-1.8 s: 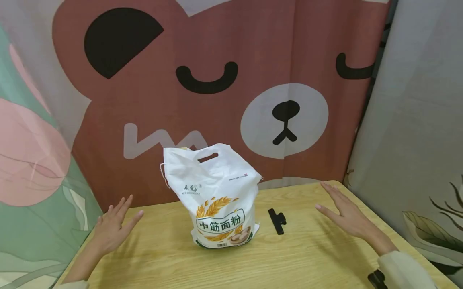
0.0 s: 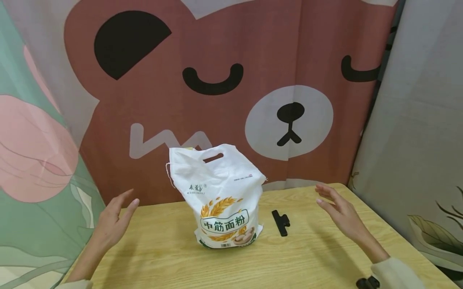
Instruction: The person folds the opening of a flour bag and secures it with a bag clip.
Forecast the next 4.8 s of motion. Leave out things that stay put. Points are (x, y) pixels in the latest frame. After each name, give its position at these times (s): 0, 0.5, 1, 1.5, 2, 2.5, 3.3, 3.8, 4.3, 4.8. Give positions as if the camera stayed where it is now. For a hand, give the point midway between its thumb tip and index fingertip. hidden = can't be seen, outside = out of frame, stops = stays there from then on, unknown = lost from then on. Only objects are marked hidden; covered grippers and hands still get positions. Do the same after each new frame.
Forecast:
left hand: (135, 196) (139, 193) (141, 191) (141, 187) (143, 185) (145, 183) (149, 179) (153, 176) (156, 172) (157, 170)
right hand: (320, 193) (316, 194) (312, 194) (308, 193) (306, 194) (303, 193) (301, 192) (298, 192) (294, 192) (294, 193)

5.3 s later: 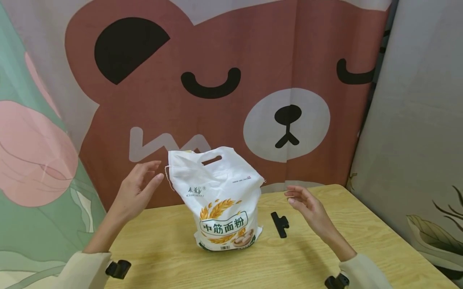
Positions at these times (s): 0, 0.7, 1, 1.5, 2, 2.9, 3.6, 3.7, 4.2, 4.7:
left hand: (162, 170) (168, 167) (169, 163) (177, 160) (181, 157) (187, 154) (194, 152) (195, 151) (199, 150) (202, 148)
right hand: (291, 194) (285, 192) (282, 191) (280, 190) (278, 189) (274, 187) (273, 185) stops

